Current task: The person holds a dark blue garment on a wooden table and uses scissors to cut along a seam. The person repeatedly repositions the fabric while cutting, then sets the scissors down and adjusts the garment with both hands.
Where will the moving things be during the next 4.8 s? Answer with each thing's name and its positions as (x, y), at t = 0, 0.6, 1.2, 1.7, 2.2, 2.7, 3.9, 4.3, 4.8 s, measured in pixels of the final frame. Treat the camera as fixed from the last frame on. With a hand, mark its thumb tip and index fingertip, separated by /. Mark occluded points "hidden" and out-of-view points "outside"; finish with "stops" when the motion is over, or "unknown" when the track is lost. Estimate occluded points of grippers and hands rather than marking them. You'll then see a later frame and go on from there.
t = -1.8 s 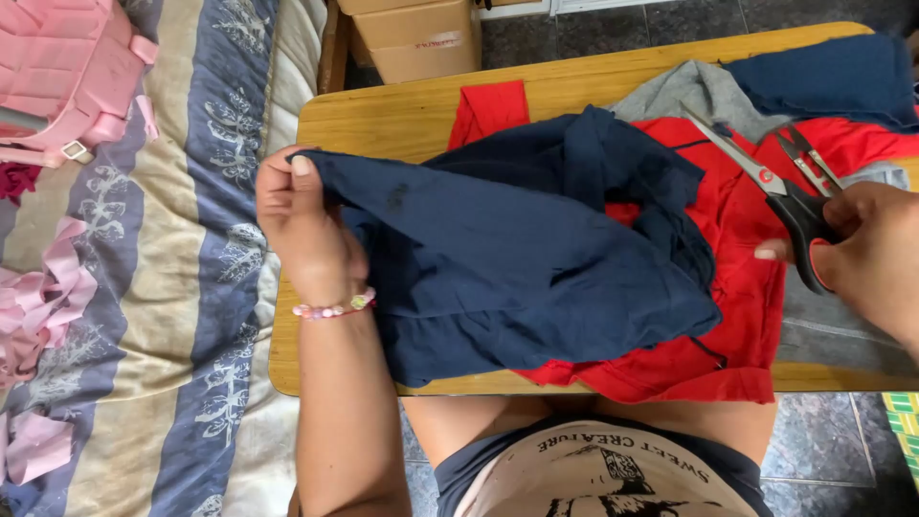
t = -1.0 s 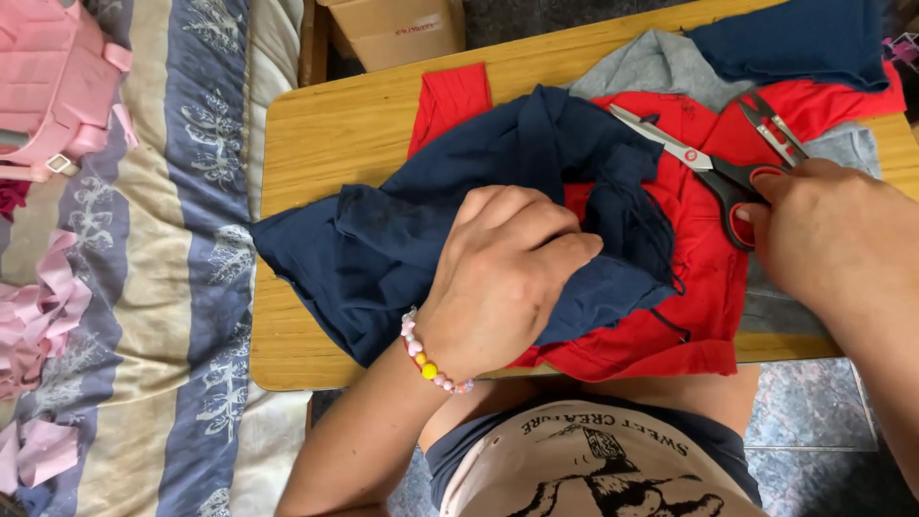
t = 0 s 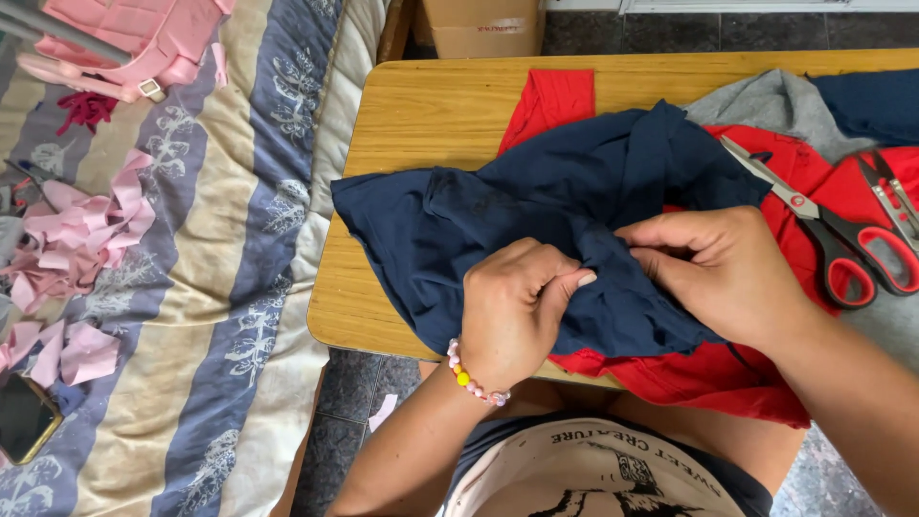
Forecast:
dark blue garment: (543, 218) (563, 222) (551, 236) (551, 238) (560, 248) (618, 161) (611, 230) (584, 224) (560, 215)
left hand: (590, 271)/(577, 284) (565, 264)/(542, 287) (360, 245)/(357, 246) (517, 233)/(506, 169) (489, 208)/(489, 214) (542, 165)/(666, 184) (461, 158)/(542, 202) (461, 183)/(498, 132) (535, 110)/(548, 92)
right hand: (633, 253)/(609, 239) (667, 227)/(673, 232) (832, 150)/(834, 158) (603, 266)/(608, 200) (721, 160)/(711, 156) (559, 327)/(549, 312) (783, 179)/(792, 153) (739, 201)/(747, 162) (660, 260)/(650, 236)

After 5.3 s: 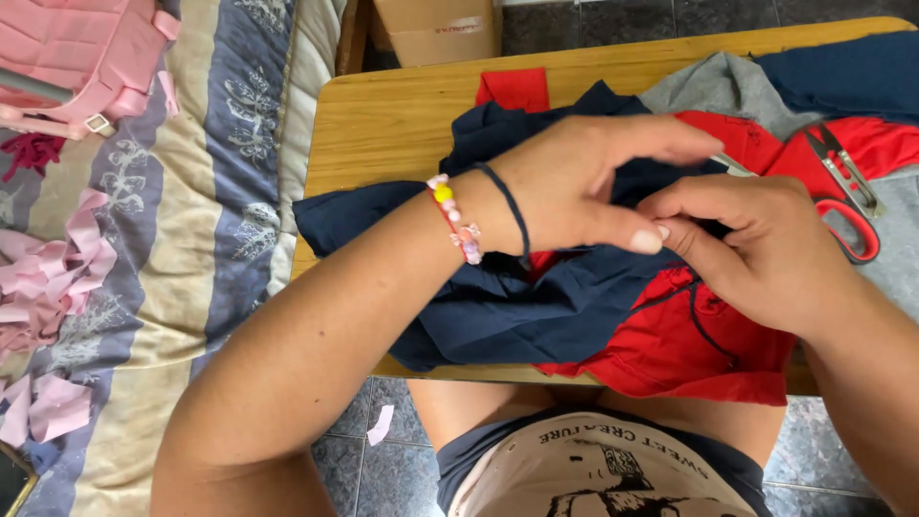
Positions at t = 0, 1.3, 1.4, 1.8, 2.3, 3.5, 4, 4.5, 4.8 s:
dark blue garment: (524, 287) (581, 211) (549, 221) (558, 236) (562, 240) (560, 229) (570, 241) (525, 212) (535, 223)
left hand: (655, 249)/(714, 149) (523, 222)/(504, 250) (578, 313)/(578, 309) (526, 263)/(509, 299) (530, 316)/(522, 340) (593, 253)/(616, 208) (629, 379)/(618, 288) (679, 259)/(691, 244) (671, 272)/(666, 266)
right hand: (657, 227)/(641, 227) (800, 154)/(733, 188) (765, 197)/(720, 223) (663, 300)/(639, 262) (735, 274)/(725, 279) (695, 353)/(687, 283) (731, 256)/(762, 224) (737, 274)/(764, 230) (743, 273)/(776, 235)

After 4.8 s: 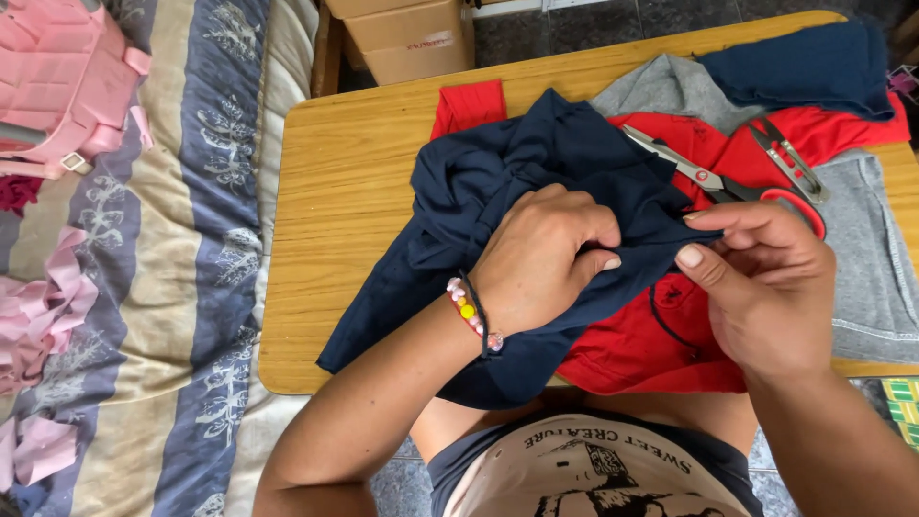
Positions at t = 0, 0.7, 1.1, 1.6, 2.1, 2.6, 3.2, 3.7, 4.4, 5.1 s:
dark blue garment: (481, 223) (470, 221) (474, 214) (465, 209) (479, 213) (477, 212) (483, 216) (477, 221) (463, 225) (469, 225)
scissors with black and red handles: (709, 181) (709, 181) (709, 181) (709, 181) (709, 181) (709, 181) (714, 180) (714, 182) (718, 257) (708, 257)
left hand: (612, 260)/(605, 255) (639, 235)/(617, 223) (649, 215)/(654, 208) (646, 212)/(654, 203) (673, 229)/(644, 212) (648, 221)/(655, 204) (638, 228)/(643, 223) (636, 226)/(632, 218) (622, 232)/(628, 212) (628, 241)/(623, 230)
right hand: (679, 256)/(704, 218) (671, 240)/(699, 212) (669, 227)/(688, 204) (662, 218)/(689, 212) (658, 207)/(669, 195) (650, 218)/(666, 223) (737, 198)/(744, 187) (751, 243)/(770, 205) (734, 353)/(762, 262) (723, 336)/(757, 283)

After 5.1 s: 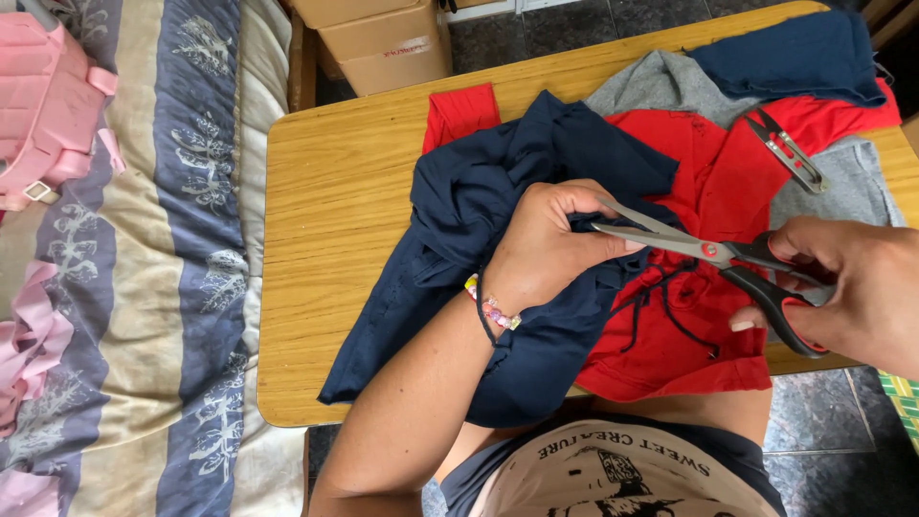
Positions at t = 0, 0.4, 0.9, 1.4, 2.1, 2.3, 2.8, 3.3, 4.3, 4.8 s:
dark blue garment: (477, 237) (475, 236) (478, 239) (474, 235) (475, 238) (474, 235) (475, 236) (474, 238) (455, 241) (481, 242)
scissors with black and red handles: (718, 253) (728, 254) (719, 255) (740, 260) (727, 255) (742, 256) (734, 259) (730, 256) (791, 275) (793, 270)
left hand: (643, 244)/(638, 233) (639, 243)/(638, 224) (644, 252)/(639, 236) (641, 244)/(639, 226) (647, 248)/(647, 231) (643, 241)/(645, 221) (640, 246)/(640, 228) (647, 252)/(650, 232) (600, 251)/(591, 252) (662, 240)/(655, 226)
right hand: (739, 333)/(770, 277) (757, 317)/(772, 288) (739, 319)/(777, 268) (754, 321)/(773, 286) (737, 325)/(791, 284) (751, 316)/(780, 288) (745, 324)/(768, 271) (740, 325)/(774, 271) (787, 334)/(842, 301) (789, 331)/(854, 301)

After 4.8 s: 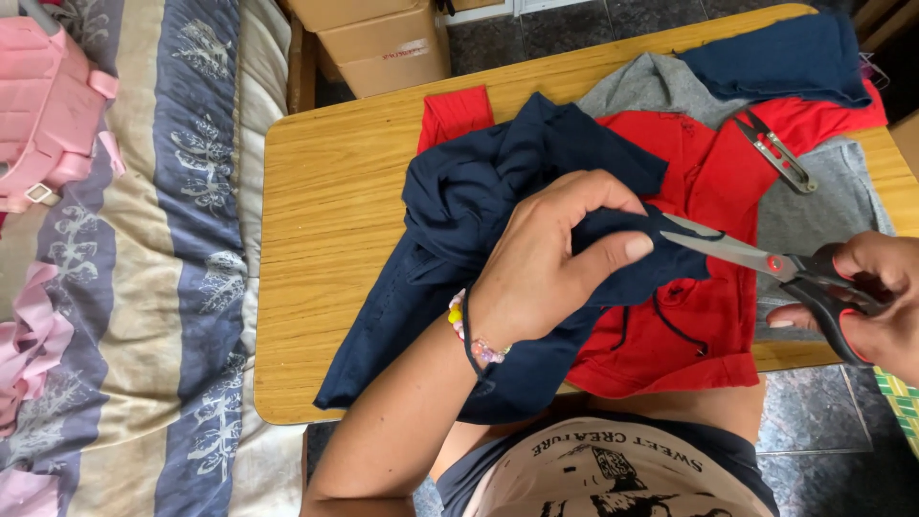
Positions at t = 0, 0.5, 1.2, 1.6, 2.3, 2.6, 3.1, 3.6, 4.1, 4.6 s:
dark blue garment: (471, 240) (479, 248) (479, 246) (480, 245) (478, 247) (478, 247) (476, 248) (469, 246) (473, 249) (432, 260)
scissors with black and red handles: (781, 267) (756, 276) (748, 274) (738, 275) (736, 271) (727, 269) (720, 267) (738, 267) (731, 266) (789, 274)
left hand: (646, 236)/(640, 223) (659, 262)/(659, 238) (653, 262)/(649, 243) (654, 269)/(646, 254) (648, 265)/(642, 249) (649, 267)/(645, 250) (644, 268)/(645, 250) (632, 259)/(630, 245) (636, 261)/(634, 243) (573, 264)/(568, 252)
right hand: (778, 327)/(842, 298) (755, 334)/(797, 304) (744, 330)/(779, 298) (740, 346)/(775, 290) (737, 342)/(770, 295) (734, 337)/(787, 294) (732, 342)/(778, 278) (736, 331)/(782, 293) (732, 332)/(773, 293) (781, 334)/(837, 278)

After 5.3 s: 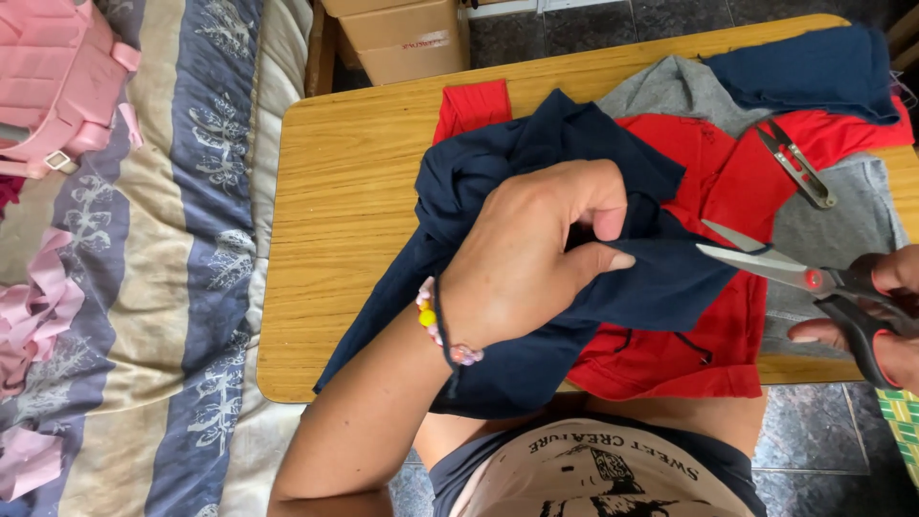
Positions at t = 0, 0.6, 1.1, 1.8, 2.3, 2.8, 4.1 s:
dark blue garment: (452, 237) (480, 230) (469, 234) (498, 240) stops
scissors with black and red handles: (821, 281) (789, 279) (798, 279) (774, 286) (770, 285) (761, 282) (752, 283)
left hand: (625, 257)/(591, 241) (648, 275)/(649, 260) (622, 204)/(641, 209) (680, 249)/(676, 231) (681, 267)/(684, 241) (677, 260)/(673, 241) (676, 272)/(667, 257)
right hand: (809, 338)/(869, 286) (780, 340)/(841, 315) (782, 338)/(839, 304) (763, 344)/(821, 318) (758, 343)/(826, 321) (750, 350)/(802, 309) (749, 357)/(796, 308)

